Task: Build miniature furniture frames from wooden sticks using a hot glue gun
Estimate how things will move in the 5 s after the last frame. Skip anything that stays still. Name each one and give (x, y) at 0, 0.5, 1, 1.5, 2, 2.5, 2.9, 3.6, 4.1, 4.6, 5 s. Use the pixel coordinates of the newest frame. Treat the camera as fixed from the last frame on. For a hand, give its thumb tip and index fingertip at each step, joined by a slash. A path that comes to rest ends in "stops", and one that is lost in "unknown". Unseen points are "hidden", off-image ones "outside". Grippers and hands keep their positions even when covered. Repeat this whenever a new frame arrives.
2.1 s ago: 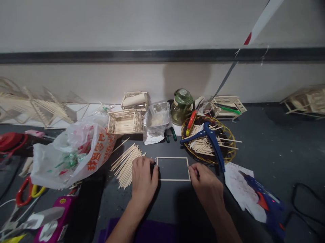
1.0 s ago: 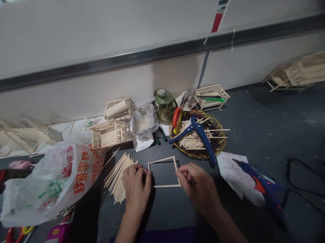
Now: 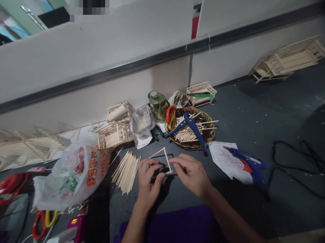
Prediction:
rectangular wooden stick frame: (161, 163) (156, 164) (155, 164) (158, 166) (158, 168) (166, 172) (167, 176) (166, 171) (167, 169) (164, 172) (165, 174)
left hand: (162, 172)/(162, 168) (162, 176)/(164, 175) (159, 178)/(161, 176) (161, 180)/(164, 178) (165, 181)/(167, 180) (176, 182)/(177, 181) (160, 179)/(163, 177) (152, 177)/(151, 177) (151, 176)/(152, 178) (149, 178)/(150, 176) (147, 177)/(148, 170)
right hand: (177, 163)/(169, 163) (173, 170)/(166, 167) (181, 170)/(179, 175) (174, 163)/(169, 163) (173, 157)/(174, 160) (260, 157)/(260, 180) (209, 171)/(207, 165) (178, 164)/(183, 165) (180, 163)/(182, 164) (180, 166)/(181, 164) (180, 167)/(181, 165)

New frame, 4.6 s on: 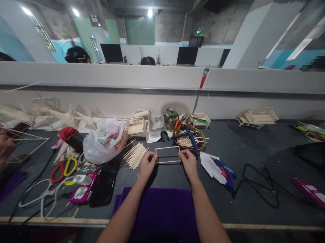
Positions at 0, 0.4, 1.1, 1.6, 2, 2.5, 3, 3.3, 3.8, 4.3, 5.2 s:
rectangular wooden stick frame: (168, 155) (168, 156) (167, 158) (166, 155) (166, 156) (165, 155) (160, 148) (160, 147) (160, 146) (161, 147) (157, 143)
left hand: (157, 156)/(156, 157) (156, 153)/(156, 152) (156, 154)/(156, 153) (155, 152)/(154, 152) (155, 151)/(155, 152) (155, 151)/(155, 152) (149, 149)/(149, 149) stops
right hand: (180, 153)/(180, 155) (179, 154)/(179, 156) (178, 155)/(179, 156) (181, 148)/(177, 148) (175, 148)/(175, 150) (191, 144)/(192, 153) (178, 148)/(176, 149) (162, 159)/(160, 158) (161, 159)/(160, 162) (160, 158)/(157, 158) (167, 153)/(166, 156)

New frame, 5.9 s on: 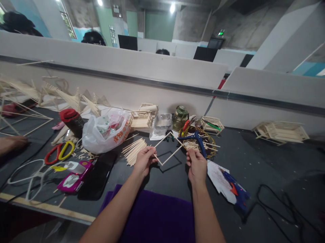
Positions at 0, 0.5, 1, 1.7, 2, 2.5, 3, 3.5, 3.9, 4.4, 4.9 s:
rectangular wooden stick frame: (168, 148) (171, 153) (171, 154) (167, 153) (168, 153) (163, 153) (159, 153) (161, 156) (159, 154) (161, 154) (163, 157)
left hand: (157, 149)/(155, 150) (160, 151)/(158, 151) (160, 150)/(157, 150) (167, 159)/(164, 149) (160, 151)/(162, 149) (162, 153)/(160, 143) (161, 150)/(161, 149) (162, 151)/(162, 150) (154, 147)/(155, 146) (152, 149)/(155, 147) (156, 150)/(158, 148)
right hand: (189, 149)/(188, 151) (188, 149)/(188, 152) (189, 149)/(188, 154) (187, 147)/(185, 152) (187, 147)/(184, 152) (176, 150)/(174, 155) (173, 152)/(171, 154) (177, 155)/(176, 158) (188, 151)/(185, 157) (211, 153)/(207, 152) (226, 158)/(223, 155)

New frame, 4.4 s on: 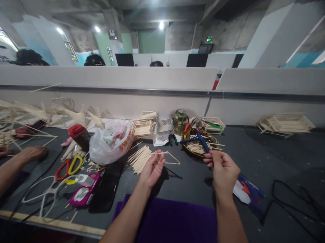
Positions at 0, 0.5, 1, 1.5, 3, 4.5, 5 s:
rectangular wooden stick frame: (167, 158) (168, 161) (163, 160) (158, 160) (166, 163) (174, 164) (172, 162)
miniature wooden stick bench with railings: (144, 128) (144, 128) (144, 128) (144, 128) (142, 129) (233, 138) (232, 137)
left hand: (157, 155)/(159, 152) (161, 155)/(163, 153) (166, 160)/(166, 159) (168, 162)/(167, 162) (175, 169)/(176, 165) (176, 168)/(174, 164) (173, 167)/(171, 163)
right hand: (214, 151)/(210, 151) (229, 154)/(226, 152) (120, 128)/(122, 131) (127, 118)/(126, 119) (144, 129)/(149, 126) (237, 139)/(239, 143) (191, 149)/(192, 156)

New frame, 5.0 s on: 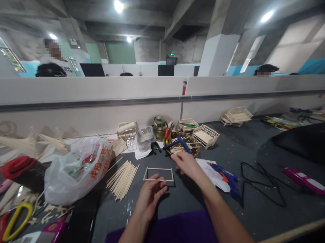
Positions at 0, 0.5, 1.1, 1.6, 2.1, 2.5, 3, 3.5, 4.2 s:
rectangular wooden stick frame: (159, 174) (154, 172) (155, 164) (158, 163) stops
left hand: (161, 180)/(158, 176) (155, 177)/(152, 172) (143, 169)/(143, 168) (147, 171)/(145, 168) (148, 172)/(145, 169) (145, 172)/(144, 169) (142, 171)/(143, 168) (143, 170)/(144, 168) (146, 170)/(147, 169)
right hand: (174, 155)/(177, 162) (164, 166)/(165, 160) (167, 156)/(166, 154) (170, 155)/(168, 153) stops

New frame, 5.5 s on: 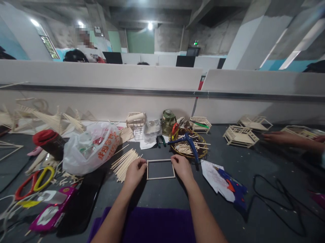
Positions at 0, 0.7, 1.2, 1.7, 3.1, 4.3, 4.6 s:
rectangular wooden stick frame: (160, 169) (159, 167) (156, 165) (156, 164) stops
left hand: (148, 166)/(147, 163) (148, 158)/(147, 159) (144, 155)/(144, 154) (144, 156)/(145, 155) (145, 156)/(145, 155) stops
right hand: (173, 159)/(170, 160) (171, 155)/(169, 155) (168, 153)/(167, 154) (169, 151)/(168, 152) (168, 150)/(166, 152) (172, 151)/(169, 152) (171, 153)/(168, 151)

